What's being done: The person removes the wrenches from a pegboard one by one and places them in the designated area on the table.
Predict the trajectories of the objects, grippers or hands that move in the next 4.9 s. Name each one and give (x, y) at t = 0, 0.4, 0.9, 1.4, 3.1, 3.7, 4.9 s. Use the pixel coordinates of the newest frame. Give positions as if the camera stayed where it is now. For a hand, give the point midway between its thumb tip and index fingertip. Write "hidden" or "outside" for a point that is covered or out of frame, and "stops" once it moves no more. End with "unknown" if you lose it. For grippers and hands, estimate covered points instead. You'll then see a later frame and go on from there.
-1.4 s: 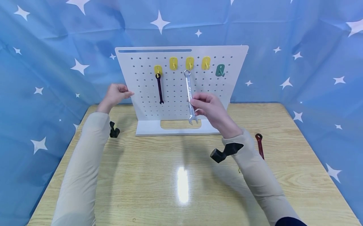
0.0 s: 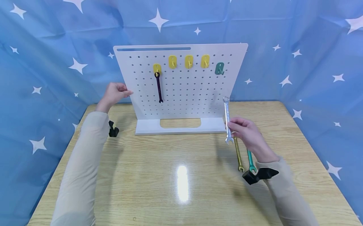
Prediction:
silver wrench: (227, 120) (245, 127) (263, 135) (271, 144) (272, 154) (272, 154) hidden
right hand: (231, 124) (248, 130) (267, 138) (276, 146) (279, 159) (279, 159) (248, 128)

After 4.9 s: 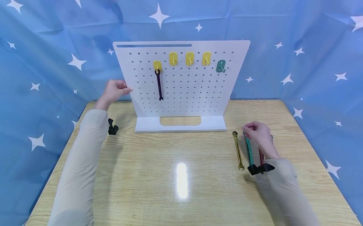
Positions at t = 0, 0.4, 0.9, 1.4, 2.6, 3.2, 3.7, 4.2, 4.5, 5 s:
purple wrench: (159, 85) (159, 85) (159, 85) (159, 85) (158, 87) (158, 91) (157, 92) (158, 87) (164, 89) (177, 100)
right hand: (249, 127) (233, 120) (213, 110) (190, 102) (162, 92) (161, 98) (160, 97) (159, 92) (166, 94) (180, 105)

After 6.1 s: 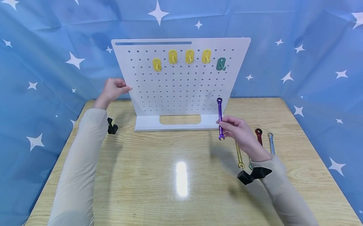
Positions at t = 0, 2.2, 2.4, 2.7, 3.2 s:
purple wrench: (221, 119) (284, 152) (284, 152) (283, 151) hidden
right hand: (224, 123) (288, 155) stops

